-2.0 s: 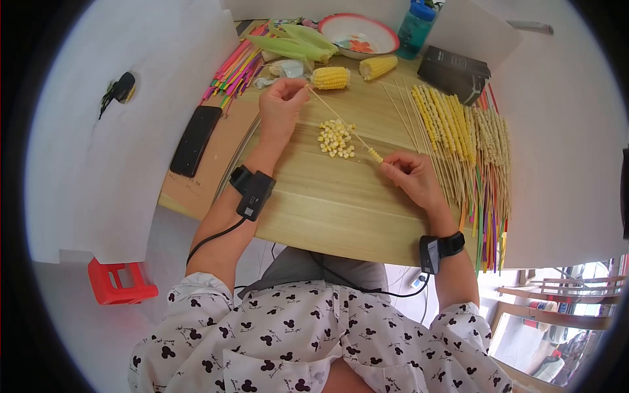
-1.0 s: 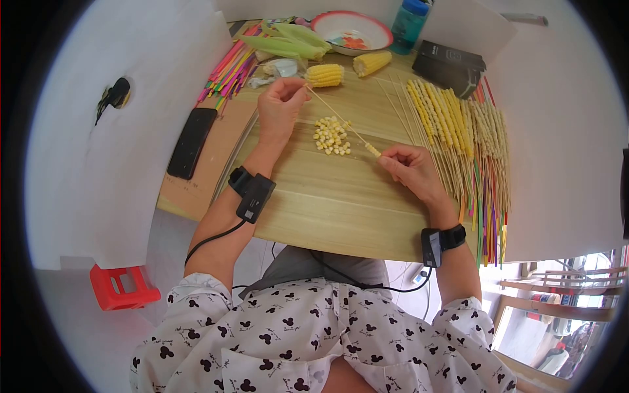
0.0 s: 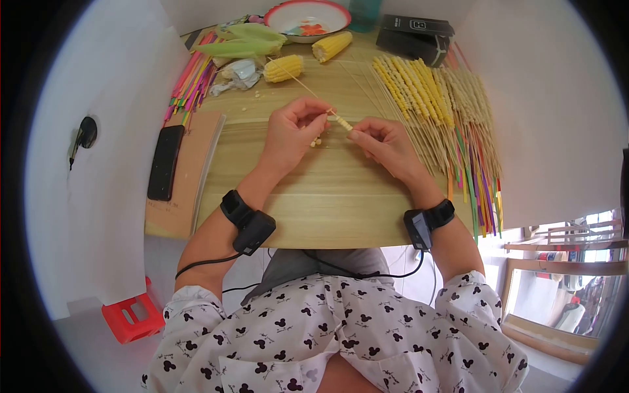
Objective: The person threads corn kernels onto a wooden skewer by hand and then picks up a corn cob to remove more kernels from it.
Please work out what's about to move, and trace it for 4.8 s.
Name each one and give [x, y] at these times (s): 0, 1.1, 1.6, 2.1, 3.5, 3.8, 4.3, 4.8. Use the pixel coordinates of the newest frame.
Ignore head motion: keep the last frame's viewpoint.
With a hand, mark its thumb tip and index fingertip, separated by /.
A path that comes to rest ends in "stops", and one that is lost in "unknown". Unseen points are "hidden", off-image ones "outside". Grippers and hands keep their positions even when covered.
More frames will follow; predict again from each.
wooden skewer with corn kernels: [325, 105] [342, 106] [351, 100] [351, 104] [321, 119] stops
left hand: [324, 116]/[328, 108] [333, 123]/[338, 111] [318, 124]/[319, 113] [316, 123]/[317, 117] [258, 85]/[262, 77] stops
right hand: [352, 136]/[352, 140] [358, 129]/[357, 135] [371, 127]/[373, 128] [367, 131]/[370, 130] [352, 147]/[354, 149] stops

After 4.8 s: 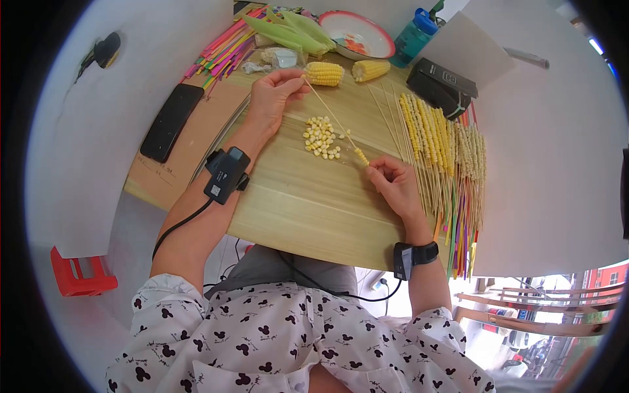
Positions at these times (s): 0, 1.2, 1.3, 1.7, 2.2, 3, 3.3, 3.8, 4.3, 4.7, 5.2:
wooden skewer with corn kernels: [349, 138] [351, 136] [352, 136] [354, 138] [354, 134] [361, 130] [379, 120] [370, 127] [364, 130] [351, 130] [350, 133]
corn kernel: [304, 77] [307, 79] [307, 79] [309, 81] [334, 102] [363, 137] hidden hidden hidden hidden hidden
left hand: [300, 79]/[303, 73] [303, 82]/[303, 76] [304, 83]/[303, 77] [306, 85]/[305, 79] [329, 107]/[331, 101] [354, 139]/[360, 133] [335, 113]/[338, 105] [351, 137]/[348, 133] [322, 87]/[322, 85] [297, 71]/[298, 69] [296, 70]/[298, 69]

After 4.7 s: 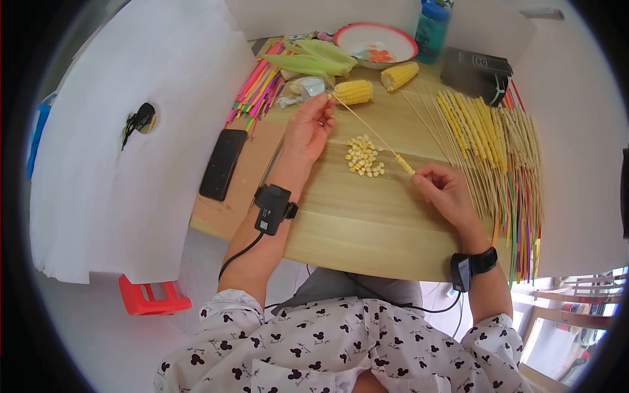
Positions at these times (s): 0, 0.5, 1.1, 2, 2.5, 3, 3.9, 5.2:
wooden skewer with corn kernels: [386, 144] [387, 148] [387, 148] [387, 146] [389, 147] [391, 141] [405, 127] [390, 142]
corn kernel: [330, 95] [329, 96] [330, 97] [330, 97] [332, 95] [375, 121] hidden hidden
left hand: [323, 98]/[324, 96] [321, 97]/[324, 96] [321, 99]/[324, 95] [321, 98]/[328, 94] [324, 97]/[332, 94] [365, 120]/[372, 118] [374, 139]/[373, 135] [317, 96]/[320, 95]
right hand: [415, 179]/[415, 182] [414, 180]/[415, 183] [415, 179]/[416, 184] [415, 179]/[417, 182] [417, 179]/[418, 181] [418, 177]/[417, 180] [426, 166]/[425, 170] [418, 177]/[418, 180]

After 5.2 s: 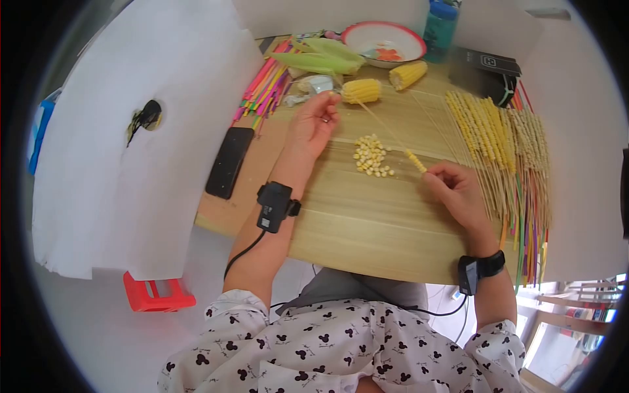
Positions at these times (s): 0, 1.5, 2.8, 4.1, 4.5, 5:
corn kernel: [334, 93] [339, 95] [339, 96] [359, 106] [390, 130] [400, 143]
left hand: [325, 95]/[328, 93] [331, 97]/[336, 92] [332, 97]/[341, 94] [353, 107]/[358, 104] [381, 129]/[387, 123] [395, 145]/[402, 138]

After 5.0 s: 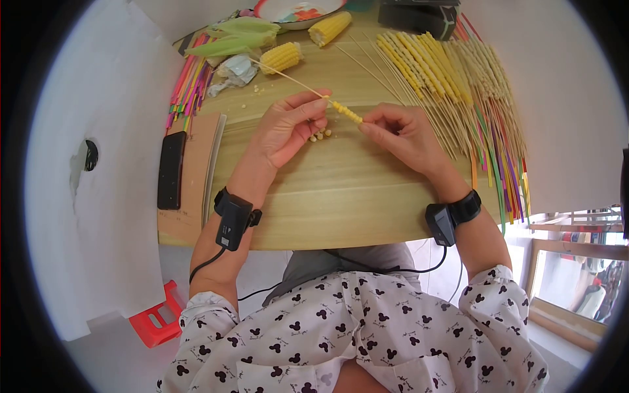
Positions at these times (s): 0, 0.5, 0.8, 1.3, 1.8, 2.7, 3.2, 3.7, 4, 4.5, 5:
wooden skewer with corn kernels: [321, 95] [322, 97] [318, 96] [320, 101] [321, 97] [324, 100] [344, 83] [354, 95] [358, 86] [369, 94] [369, 94]
short yellow corn cob piece: [280, 58] [280, 58] [280, 58] [280, 58] [280, 58] [280, 58] [280, 58] [286, 63] [285, 65] [274, 69] [288, 68]
corn kernel: [326, 98] [330, 101] [328, 101] [332, 106] [329, 102] [336, 106] hidden hidden hidden hidden hidden
left hand: [320, 103]/[327, 93] [324, 104]/[333, 97] [319, 99]/[328, 94] [323, 104]/[330, 98] [320, 99]/[328, 97] [328, 105]/[334, 101] [276, 81]/[274, 71] [285, 80]/[272, 56] [283, 77]/[267, 61] [273, 73]/[257, 62] [258, 65]/[281, 62]
right hand: [365, 129]/[366, 130] [365, 129]/[365, 130] [365, 130]/[367, 132] [364, 131]/[365, 134] [366, 129]/[367, 132] [365, 128]/[367, 132] [380, 119]/[386, 118] [394, 119]/[398, 116] [395, 113]/[399, 108] [363, 80]/[363, 83] [307, 63]/[312, 87]

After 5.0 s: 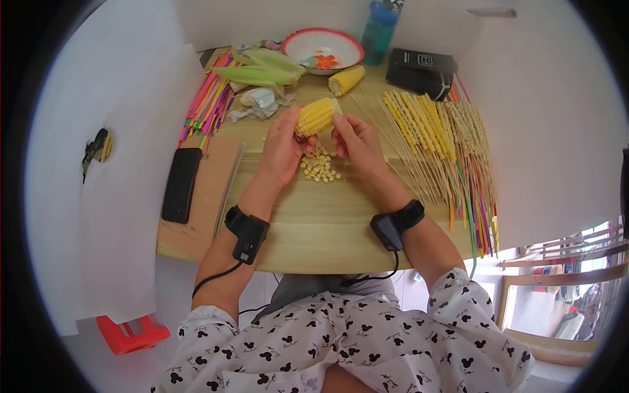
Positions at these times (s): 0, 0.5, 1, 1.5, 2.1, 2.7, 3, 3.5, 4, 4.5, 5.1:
short yellow corn cob piece: [316, 116] [327, 124] [326, 129] [328, 131] [327, 130] [327, 130] [325, 129] [322, 128] [326, 129] [327, 128] [323, 125]
left hand: [294, 108]/[311, 108] [316, 117]/[319, 116] [313, 115]/[319, 121] [316, 118]/[320, 125] [314, 117]/[318, 125] [307, 117]/[316, 129] [308, 116]/[316, 128] [304, 114]/[315, 124] [313, 117]/[319, 125] [314, 118]/[318, 123] [312, 117]/[312, 113]
right hand: [336, 117]/[335, 137] [339, 125]/[346, 145] [340, 127]/[342, 142] [341, 129]/[343, 136] [343, 125]/[341, 143] [344, 124]/[340, 141] [343, 126]/[338, 139] [338, 128]/[337, 145] [341, 125]/[341, 142] [344, 123]/[338, 138] [342, 127]/[335, 141]

